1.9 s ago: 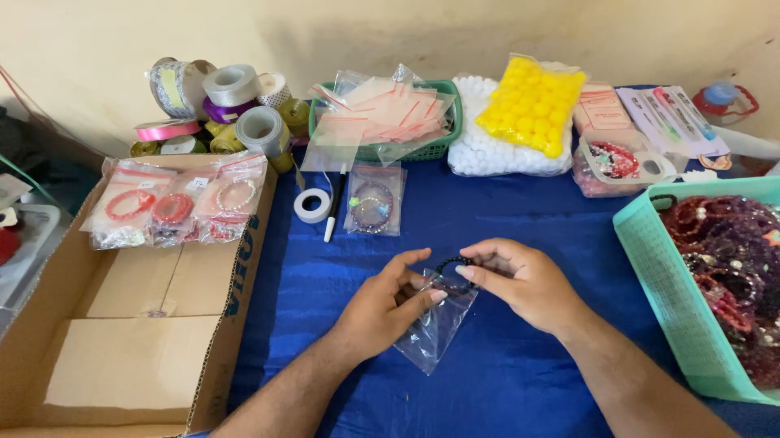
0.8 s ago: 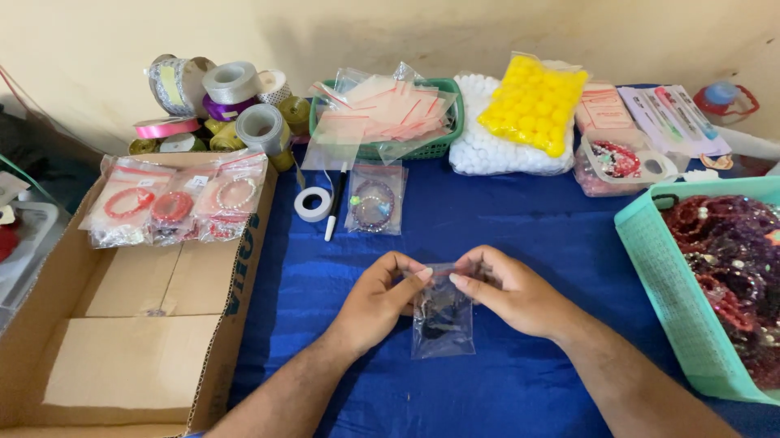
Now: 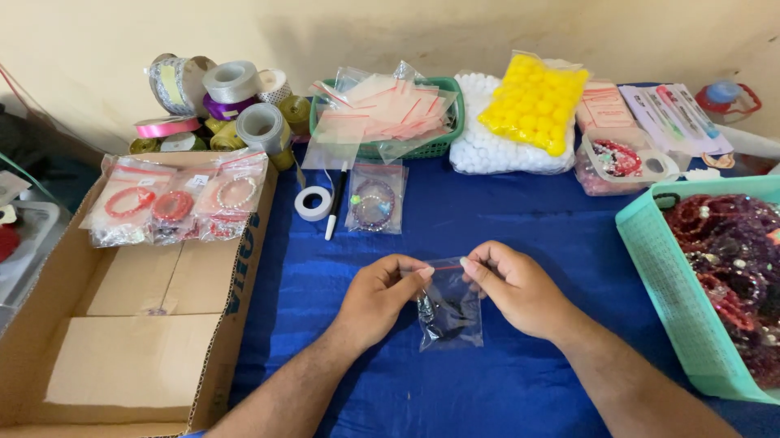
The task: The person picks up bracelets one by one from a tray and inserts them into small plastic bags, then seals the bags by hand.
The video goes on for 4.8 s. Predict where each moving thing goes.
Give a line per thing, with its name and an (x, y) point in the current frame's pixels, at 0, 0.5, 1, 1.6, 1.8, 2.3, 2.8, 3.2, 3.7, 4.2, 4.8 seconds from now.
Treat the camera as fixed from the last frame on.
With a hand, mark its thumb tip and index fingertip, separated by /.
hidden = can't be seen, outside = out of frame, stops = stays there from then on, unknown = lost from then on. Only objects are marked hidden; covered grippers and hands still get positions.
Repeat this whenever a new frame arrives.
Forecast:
black bead bracelet: (444, 319) (443, 328) (457, 332) (457, 329) (457, 330) (444, 320) (427, 303) (425, 220) (381, 202) (375, 202) (375, 195)
small clear zip bag: (448, 305) (448, 313) (459, 323) (459, 316) (459, 313) (446, 302) (432, 281) (423, 205) (385, 188) (375, 190) (379, 193)
left hand: (426, 274)/(429, 273) (427, 277)/(433, 279) (438, 288)/(442, 288) (433, 282)/(436, 286) (432, 279)/(435, 283) (425, 267)/(430, 269) (401, 245)/(412, 245) (421, 273)/(413, 283) (441, 294)/(429, 301) (443, 295)/(432, 299) (445, 302)/(434, 305)
right hand: (469, 265)/(467, 274) (456, 283)/(453, 283) (452, 287)/(449, 289) (456, 283)/(455, 286) (464, 280)/(466, 284) (476, 264)/(463, 273) (449, 305)/(443, 276) (446, 212)/(438, 204) (392, 198)/(403, 180) (371, 219)/(374, 180) (368, 225)/(368, 172)

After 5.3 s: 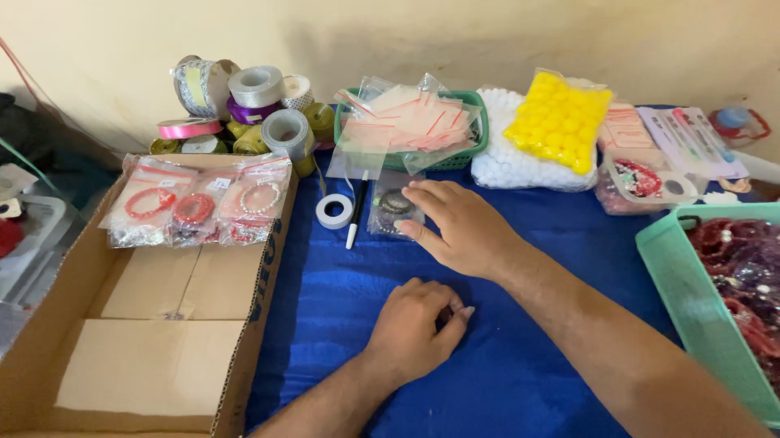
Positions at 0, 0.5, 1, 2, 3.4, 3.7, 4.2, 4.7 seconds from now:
small clear zip bag: (360, 150) (360, 150) (360, 150) (360, 150) (394, 170) (490, 248) (476, 304) (449, 284)
left hand: (468, 314)/(456, 316) (462, 316)/(452, 309) (458, 324)/(446, 316) (473, 314)/(461, 301) (411, 157)/(408, 149) (465, 254)/(461, 257) (480, 296)/(460, 249) (459, 282)/(451, 255)
right hand: (404, 229)/(407, 192) (697, 213)/(696, 197) (778, 265)/outside (486, 301)/(483, 303) (470, 302)/(472, 292) (513, 252)/(493, 243) (489, 274)/(485, 288) (504, 266)/(485, 270)

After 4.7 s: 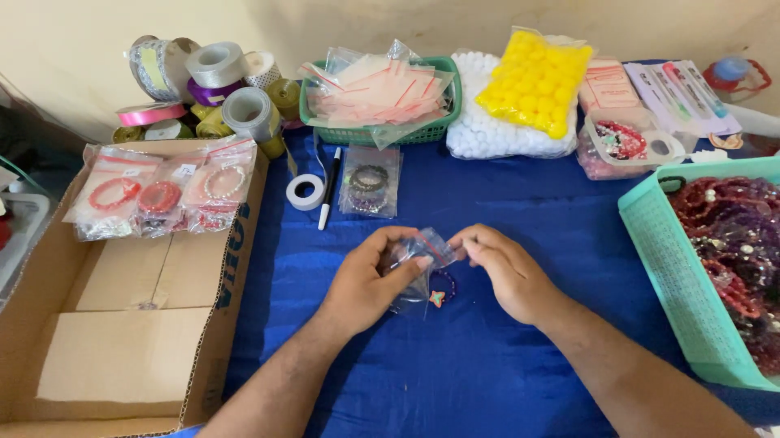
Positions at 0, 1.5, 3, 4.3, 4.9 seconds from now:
purple bracelet with butterfly charm: (440, 288) (445, 275) (428, 280) (442, 325) (444, 325)
small clear zip bag: (414, 268) (430, 292) (433, 279) (443, 302) (443, 304)
left hand: (423, 265)/(417, 237) (433, 290)/(432, 246) (442, 299)/(423, 234) (428, 272)/(428, 268) (429, 268)/(434, 270)
right hand: (469, 246)/(452, 251) (461, 276)/(454, 244) (468, 249)/(467, 255) (457, 273)/(456, 276) (450, 279)/(446, 273)

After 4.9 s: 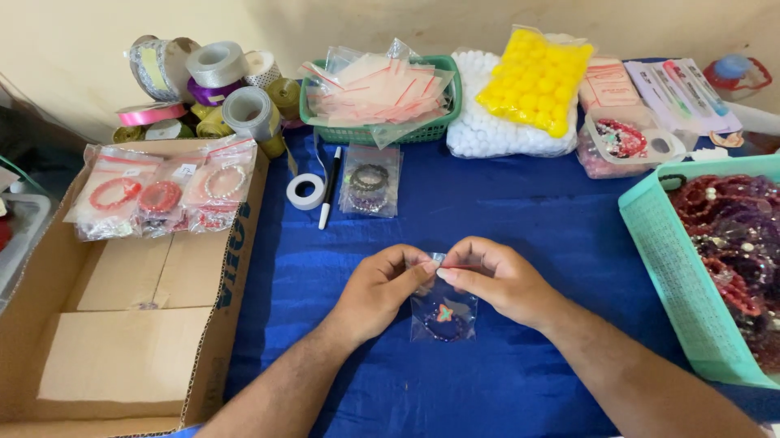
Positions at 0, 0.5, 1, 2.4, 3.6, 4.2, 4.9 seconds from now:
purple bracelet with butterfly charm: (445, 322) (457, 323) (450, 307) (367, 185) (356, 184) (359, 188) (362, 187)
small clear zip bag: (444, 302) (456, 306) (446, 287) (367, 177) (349, 176) (352, 176) (355, 173)
left hand: (429, 266)/(434, 268) (428, 272)/(440, 273) (418, 257)/(425, 261) (411, 253)/(415, 254) (422, 260)/(422, 265) stops
right hand: (450, 277)/(447, 271) (456, 273)/(454, 275) (472, 257)/(475, 266) (380, 184)/(381, 176) (357, 208)/(361, 186) (357, 213)/(360, 190) (358, 203)/(363, 187)

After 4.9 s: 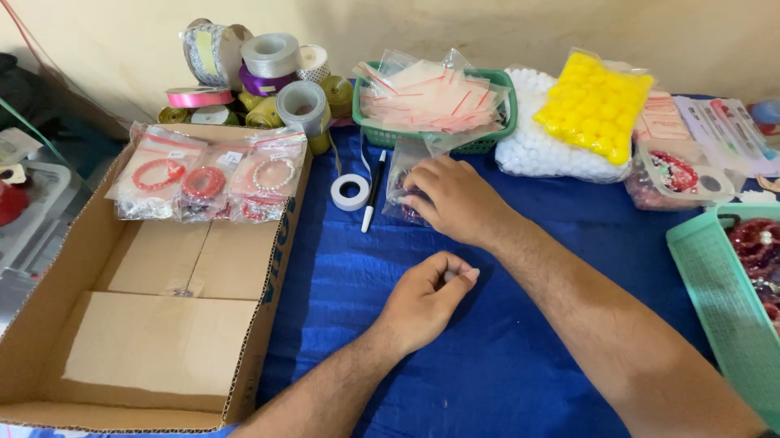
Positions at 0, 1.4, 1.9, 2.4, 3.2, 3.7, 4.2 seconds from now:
long purple bead strand: hidden hidden outside outside outside (533, 207) (607, 304)
left hand: (474, 276)/(470, 281) (474, 301)/(468, 295) (452, 302)/(446, 294) (461, 302)/(453, 295) (479, 301)/(474, 287) (484, 295)/(472, 260) (479, 309)/(483, 283)
right hand: (406, 207)/(413, 190) (642, 171)/(646, 141) outside outside outside (543, 222)/(546, 208) (435, 262)/(424, 259)

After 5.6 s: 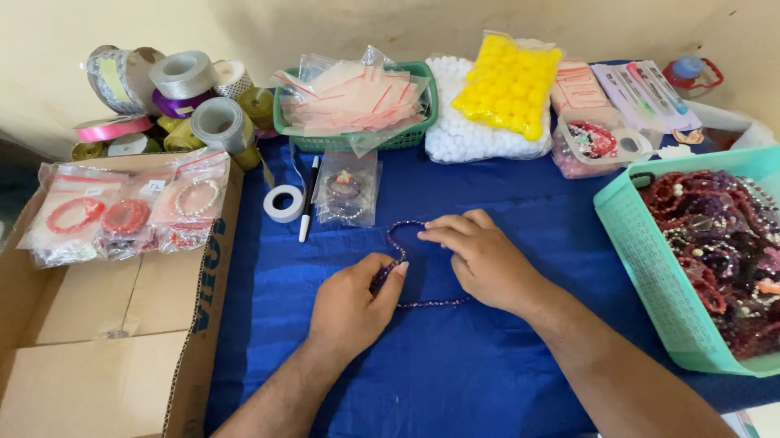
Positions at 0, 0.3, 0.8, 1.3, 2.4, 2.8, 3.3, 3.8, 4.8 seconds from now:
long purple bead strand: (408, 268) (407, 270) (411, 267) (415, 284) (431, 270) (437, 260) (427, 279) (428, 271) (435, 276)
left hand: (403, 269)/(394, 272) (397, 265)/(388, 267) (397, 261)/(389, 261) (395, 258)/(409, 251) (417, 282)/(422, 260) (440, 304)/(418, 272) (404, 270)/(397, 256) (420, 283)/(417, 277) (394, 268)/(399, 252)
right hand: (456, 257)/(424, 236) (446, 253)/(433, 228) (442, 255)/(443, 244) (436, 261)/(418, 271) (438, 250)/(415, 243) (474, 214)/(451, 223) (477, 272)/(462, 286) (430, 263)/(426, 261) (449, 266)/(424, 285)

